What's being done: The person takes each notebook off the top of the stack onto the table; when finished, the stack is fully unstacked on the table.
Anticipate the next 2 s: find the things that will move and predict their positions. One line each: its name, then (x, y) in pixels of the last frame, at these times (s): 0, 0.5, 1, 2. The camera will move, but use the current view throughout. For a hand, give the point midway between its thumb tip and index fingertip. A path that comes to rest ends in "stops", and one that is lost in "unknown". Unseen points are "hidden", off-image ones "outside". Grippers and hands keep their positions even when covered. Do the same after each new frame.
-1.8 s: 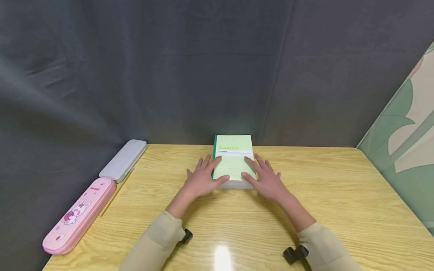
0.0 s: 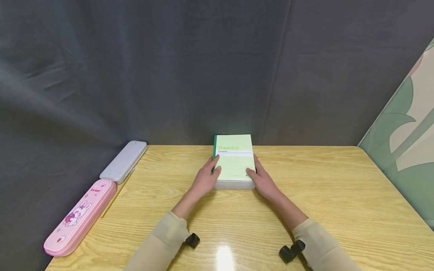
green Gambit notebook: (234, 156) (232, 156) (229, 157) (213, 155)
left hand: (224, 159) (221, 158) (215, 158) (200, 160)

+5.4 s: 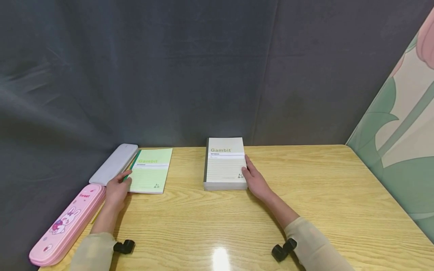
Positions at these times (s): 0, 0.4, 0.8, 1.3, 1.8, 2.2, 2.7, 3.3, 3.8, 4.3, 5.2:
left hand: (134, 175) (136, 174) (135, 174) (140, 169) (160, 166) (176, 165) (193, 165) (210, 163) (217, 165) (216, 164) (209, 163)

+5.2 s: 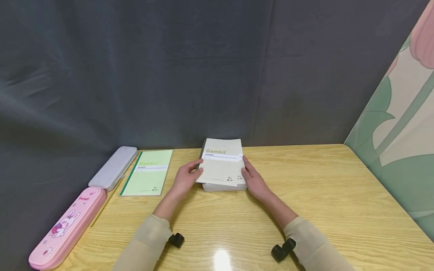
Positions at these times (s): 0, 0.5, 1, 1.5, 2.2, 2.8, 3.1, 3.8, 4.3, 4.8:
grey Gambit notebook: (220, 161) (213, 161) (203, 160) (191, 162) (185, 171) stops
left hand: (208, 164) (201, 164) (192, 165) (180, 168) (174, 175) (177, 175) (180, 176) (184, 168) (203, 166) (213, 163)

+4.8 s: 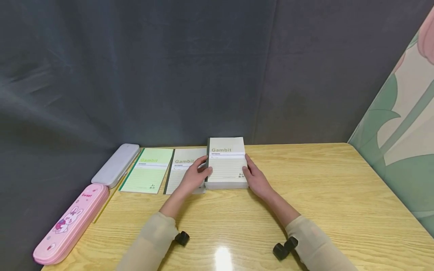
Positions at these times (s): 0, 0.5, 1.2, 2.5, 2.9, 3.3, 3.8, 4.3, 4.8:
grey Gambit notebook: (227, 159) (227, 159) (228, 158) (251, 158) (264, 161) (270, 163) (268, 165) stops

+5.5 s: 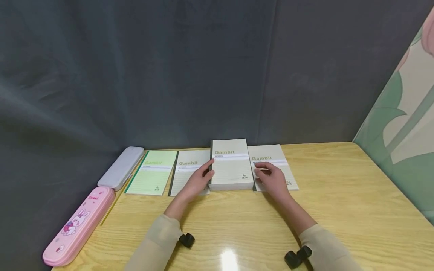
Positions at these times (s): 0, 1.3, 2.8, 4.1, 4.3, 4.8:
grey Gambit notebook: (231, 160) (232, 161) (267, 166) (303, 170) (304, 170) (310, 167)
right hand: (261, 168) (253, 168) (291, 171) (327, 174) (330, 174) (335, 170)

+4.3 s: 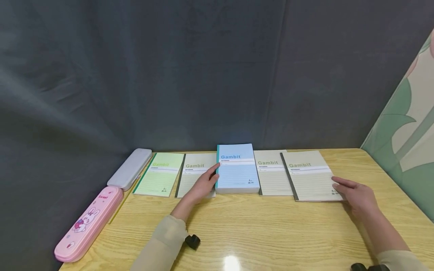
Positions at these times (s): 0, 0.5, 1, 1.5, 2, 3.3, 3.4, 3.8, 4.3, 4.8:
grey Gambit notebook: (311, 175) (316, 172) stops
right hand: (337, 180) (342, 175) (345, 174) (347, 176) (347, 170) (259, 171) (258, 172) (257, 173) (259, 172) (263, 174)

